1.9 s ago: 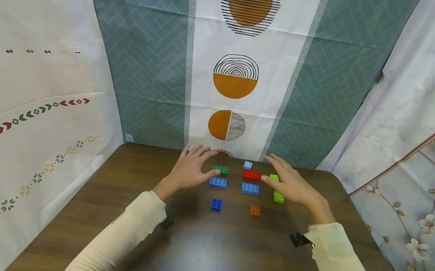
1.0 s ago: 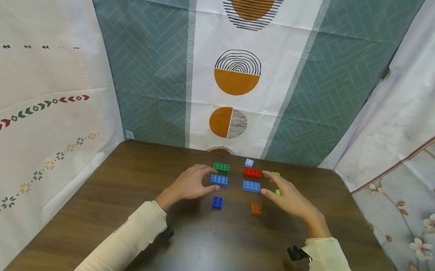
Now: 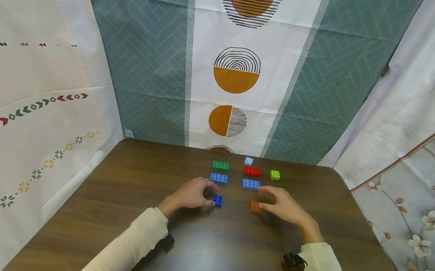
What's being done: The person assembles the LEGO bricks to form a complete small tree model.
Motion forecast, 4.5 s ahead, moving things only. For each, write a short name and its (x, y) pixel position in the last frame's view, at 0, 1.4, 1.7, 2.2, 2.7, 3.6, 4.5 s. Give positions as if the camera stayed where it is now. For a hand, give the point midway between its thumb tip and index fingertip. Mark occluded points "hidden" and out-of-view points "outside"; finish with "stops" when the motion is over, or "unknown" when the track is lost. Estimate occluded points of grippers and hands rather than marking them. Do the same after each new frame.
dark blue square brick: (217, 201) (221, 201) (223, 201) (226, 201) (228, 202) (229, 207) (228, 207)
orange square brick: (256, 206) (255, 203) (252, 201) (248, 198) (240, 197) (230, 199) (230, 199)
left hand: (214, 199) (218, 201) (219, 201) (223, 202) (225, 202) (225, 203) (227, 199)
right hand: (257, 198) (255, 205) (252, 203) (247, 200) (239, 198) (230, 200) (229, 201)

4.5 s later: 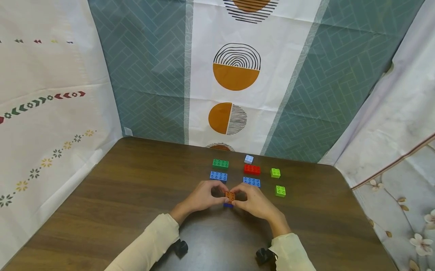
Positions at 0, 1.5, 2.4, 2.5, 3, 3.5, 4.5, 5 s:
right hand: (229, 199) (228, 199) (229, 199) (231, 198) (240, 193) (257, 190) (281, 189) (281, 191)

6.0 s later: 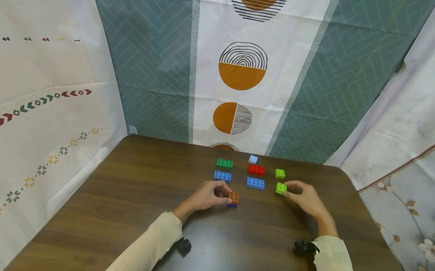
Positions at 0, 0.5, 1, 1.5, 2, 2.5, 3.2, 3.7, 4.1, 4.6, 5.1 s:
lime green square brick: (281, 188) (269, 186) (256, 186) (242, 192) (236, 195) stops
left hand: (229, 198) (229, 198) (229, 198) (229, 198) (228, 199) (228, 200) (230, 195) (230, 195) (230, 196) (230, 196) (226, 183)
right hand: (282, 189) (270, 186) (257, 187) (242, 194) (236, 196) stops

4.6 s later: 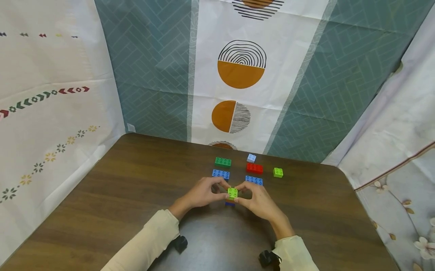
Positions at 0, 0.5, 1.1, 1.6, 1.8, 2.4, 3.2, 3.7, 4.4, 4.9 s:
light blue rectangular brick: (221, 174) (221, 174) (221, 175) (221, 174) (219, 174) (219, 175) (222, 183) stops
left hand: (228, 194) (224, 181) (223, 175) (223, 175) (222, 174) (222, 176) (225, 184) stops

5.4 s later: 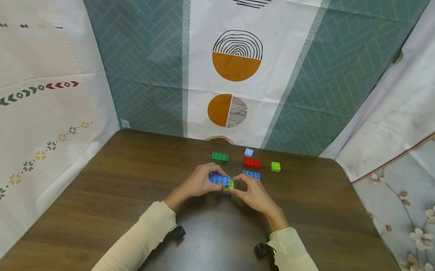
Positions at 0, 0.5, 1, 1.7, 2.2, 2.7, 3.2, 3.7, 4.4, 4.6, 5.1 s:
light blue rectangular brick: (251, 175) (251, 175) (251, 175) (251, 175) (251, 176) (250, 175) (250, 176) (243, 179) (239, 181) stops
right hand: (228, 187) (229, 186) (237, 180) (250, 172) (249, 176) (248, 175) (247, 177) (240, 180) (234, 182) stops

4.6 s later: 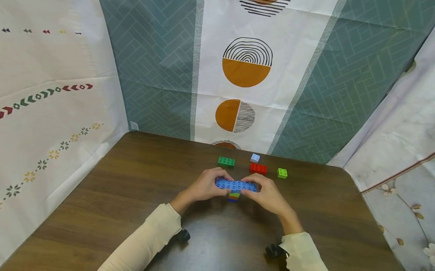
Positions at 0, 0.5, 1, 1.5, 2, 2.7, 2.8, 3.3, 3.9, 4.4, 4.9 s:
right hand: (239, 187) (238, 188) (237, 188) (237, 189) (237, 189) (238, 187) (241, 184) (257, 171) (260, 166) (259, 169) (259, 170)

